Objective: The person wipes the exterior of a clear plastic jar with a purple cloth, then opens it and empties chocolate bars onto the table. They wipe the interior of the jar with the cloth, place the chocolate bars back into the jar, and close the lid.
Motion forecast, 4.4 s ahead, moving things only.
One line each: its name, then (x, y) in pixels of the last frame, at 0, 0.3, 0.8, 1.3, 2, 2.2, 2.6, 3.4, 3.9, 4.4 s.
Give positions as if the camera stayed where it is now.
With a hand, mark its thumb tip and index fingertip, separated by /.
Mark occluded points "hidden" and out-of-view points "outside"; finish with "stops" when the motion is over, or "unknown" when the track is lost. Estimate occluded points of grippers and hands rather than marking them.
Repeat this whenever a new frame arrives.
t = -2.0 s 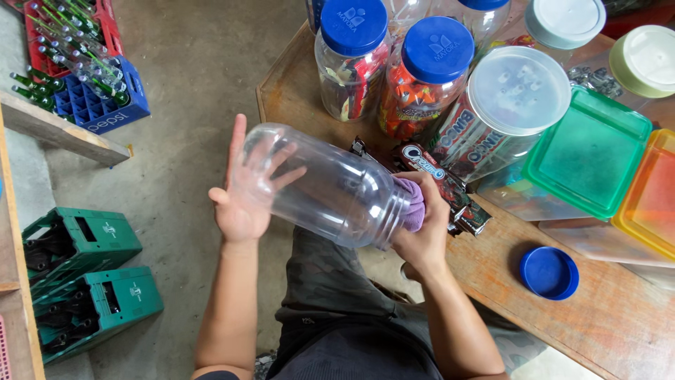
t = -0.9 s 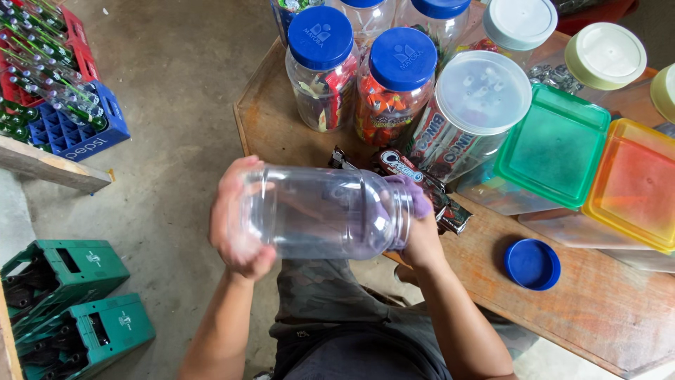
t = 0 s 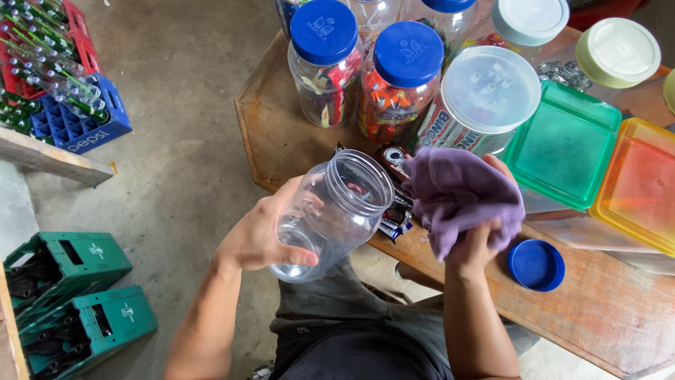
clear plastic jar: (329, 216) (335, 241) (344, 204) (345, 205) (322, 214) (341, 218) (332, 212) (327, 199) (319, 194) (318, 193)
purple cloth: (462, 196) (408, 256) (385, 228) (388, 236) (381, 243) (393, 251) (384, 242) (397, 227) (462, 226) (403, 254)
left hand: (320, 268)/(324, 174) (324, 282)/(343, 200) (344, 262)/(316, 168) (342, 249)/(328, 167) (355, 254)/(341, 177) (336, 282)/(333, 172) (355, 251)/(347, 175) (330, 214)/(351, 194) (335, 224)/(311, 172) (333, 211)/(342, 194)
right hand: (485, 208)/(492, 160) (381, 256)/(384, 229) (364, 223)/(368, 212) (372, 227)/(376, 218) (367, 228)/(369, 227) (378, 260)/(375, 232) (371, 229)/(374, 230) (408, 202)/(393, 204) (453, 232)/(454, 207) (404, 259)/(389, 232)

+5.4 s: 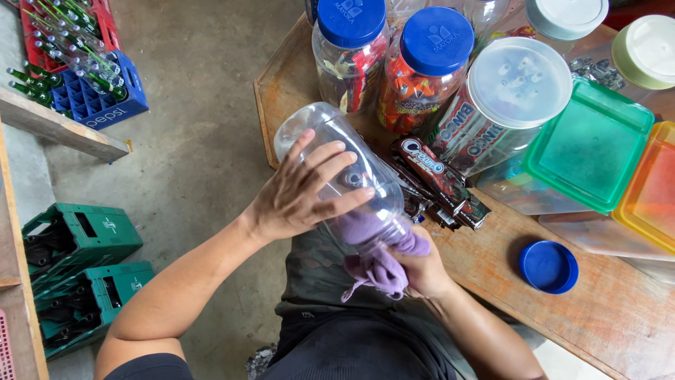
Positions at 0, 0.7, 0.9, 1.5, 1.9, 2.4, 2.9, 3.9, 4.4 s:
clear plastic jar: (342, 177) (352, 173) (388, 152) (325, 166) (333, 168) (336, 155) (329, 169) (320, 169) (332, 175)
purple cloth: (382, 251) (394, 257) (402, 237) (365, 254) (351, 228) (373, 245) (351, 246) (347, 246) (431, 242)
left hand: (350, 194)/(370, 193) (365, 198)/(377, 193) (362, 255)/(321, 157) (304, 209)/(334, 137) (326, 206)/(306, 149) (307, 195)/(318, 133) (311, 197)/(315, 151) (299, 207)/(311, 143) (284, 178)/(325, 158)
right hand: (380, 246)/(369, 226) (402, 255)/(395, 220) (401, 247)/(397, 213) (374, 254)/(357, 206) (357, 261)/(339, 218) (386, 241)/(371, 199) (354, 247)/(345, 208) (355, 249)/(346, 224) (407, 242)/(434, 193)

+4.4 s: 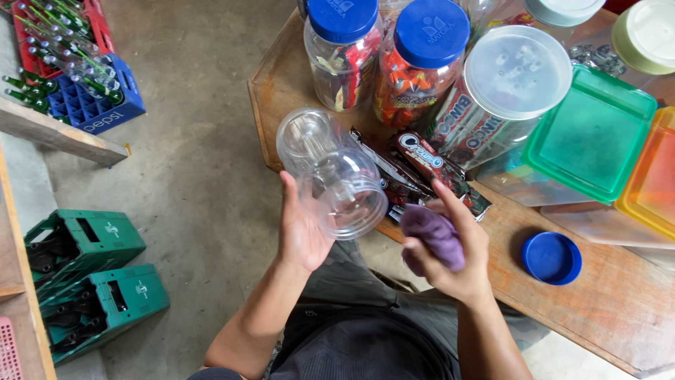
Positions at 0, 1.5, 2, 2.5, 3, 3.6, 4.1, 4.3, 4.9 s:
clear plastic jar: (331, 174) (310, 131) (357, 152) (353, 159) (341, 159) (335, 158) (326, 145) (327, 146) (315, 129)
purple cloth: (432, 239) (556, 225) (533, 225) stops
brown Cream-O bar: hidden hidden (467, 167) (412, 192) (363, 169) (340, 164) (330, 151) (331, 151) hidden
brown Cream-O bar: hidden (414, 193) (414, 193) (414, 193) (414, 193) (414, 193) (372, 216) (371, 219) (421, 186)
left hand: (282, 180)/(323, 157) (339, 169)/(273, 116) (366, 187)/(325, 118) (364, 189)/(364, 139) (348, 189)/(355, 144) (344, 188)/(349, 141) (338, 177)/(310, 116) (340, 177)/(310, 116) (340, 176)/(279, 102)
right hand: (410, 239)/(435, 187) (458, 239)/(493, 207) (493, 197)/(497, 177) (445, 199)/(449, 171) (395, 184)/(401, 173) (400, 181)/(398, 169) (379, 244)/(384, 218) (386, 245)/(390, 232) (432, 222)/(433, 202)

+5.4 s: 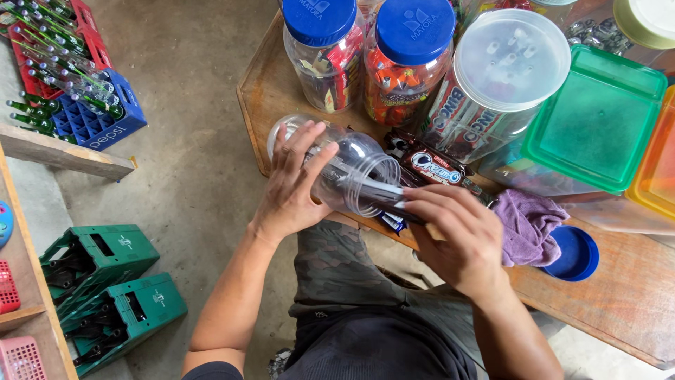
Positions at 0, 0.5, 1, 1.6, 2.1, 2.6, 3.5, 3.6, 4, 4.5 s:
clear plastic jar: (332, 166) (339, 167) (329, 165) (328, 162) (336, 156) (332, 159) (324, 152) (321, 154) (318, 158) (313, 162)
brown Cream-O bar: (367, 188) (345, 172) (336, 169) (336, 164) hidden hidden hidden hidden hidden hidden
brown Cream-O bar: (438, 170) (438, 170) (438, 170) (450, 174) (414, 174) (350, 167) hidden hidden hidden hidden
brown Cream-O bar: hidden hidden hidden (450, 192) (450, 192) (450, 192) (439, 172) (440, 177) (461, 194) (376, 179)
left hand: (347, 200)/(334, 145) (336, 194)/(354, 159) (342, 201)/(326, 151) (344, 195)/(319, 143) (347, 186)/(346, 129) (336, 193)/(361, 133) (324, 193)/(345, 121) (324, 194)/(345, 124) (318, 195)/(337, 128) (320, 201)/(340, 140)
right hand: (408, 213)/(409, 199) (378, 218)/(336, 202) (439, 198)/(437, 176) (484, 205)/(492, 184) (430, 192)/(435, 175) (387, 154)/(397, 114) (451, 215)/(466, 176) (453, 211)/(467, 172) (471, 230)/(486, 205) (402, 218)/(400, 186)

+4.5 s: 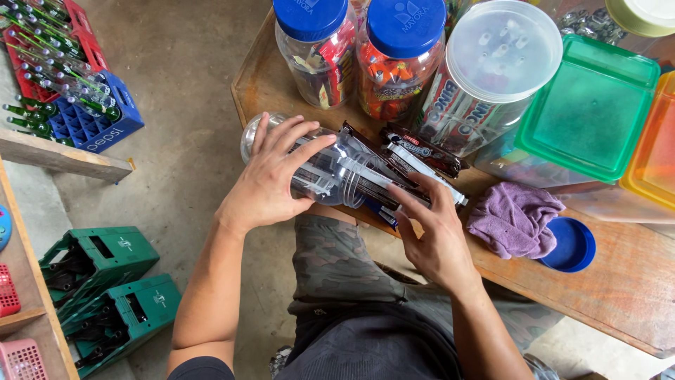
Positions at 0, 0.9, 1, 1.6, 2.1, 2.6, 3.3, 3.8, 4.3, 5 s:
brown Cream-O bar: (369, 177) (322, 169) (321, 168) (317, 168) (315, 167) (301, 163) (299, 164) hidden hidden hidden
brown Cream-O bar: (424, 172) (424, 172) (424, 172) (424, 172) (424, 172) (424, 172) (419, 179) (374, 187) (302, 161) (295, 145)
left hand: (314, 200)/(332, 139) (314, 199)/(336, 135) (314, 200)/(336, 135) (315, 198)/(338, 132) (315, 200)/(332, 128) (307, 206)/(311, 136) stops
right hand: (396, 216)/(393, 184) (370, 151)/(372, 117) (372, 152)/(373, 113) (356, 154)/(375, 110) (376, 171)/(389, 131) (397, 221)/(408, 191) (448, 209)/(447, 194) (399, 201)/(400, 191) (351, 169)/(359, 170) (426, 217)/(439, 185)

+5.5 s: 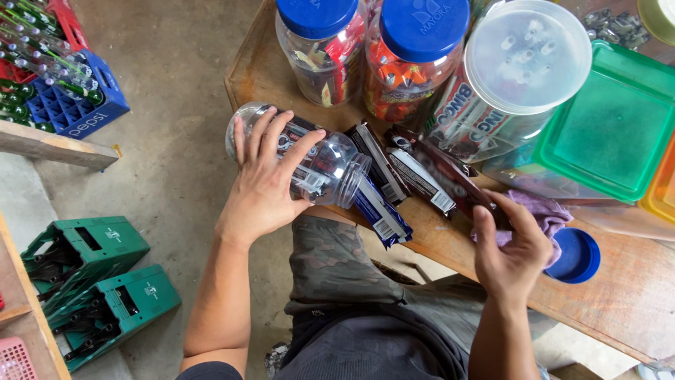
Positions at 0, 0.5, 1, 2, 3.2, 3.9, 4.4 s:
brown Cream-O bar: (460, 182) (354, 189) (309, 160) (300, 148) hidden hidden hidden
brown Cream-O bar: (422, 148) (422, 148) (422, 148) (429, 156) (375, 183) (309, 155) (301, 151)
right hand: (479, 207)/(486, 197) (378, 204)/(378, 185) (343, 185)/(342, 172) (452, 186)/(470, 168) (407, 193)/(412, 182) (354, 169)/(365, 165) (353, 185)/(350, 178)

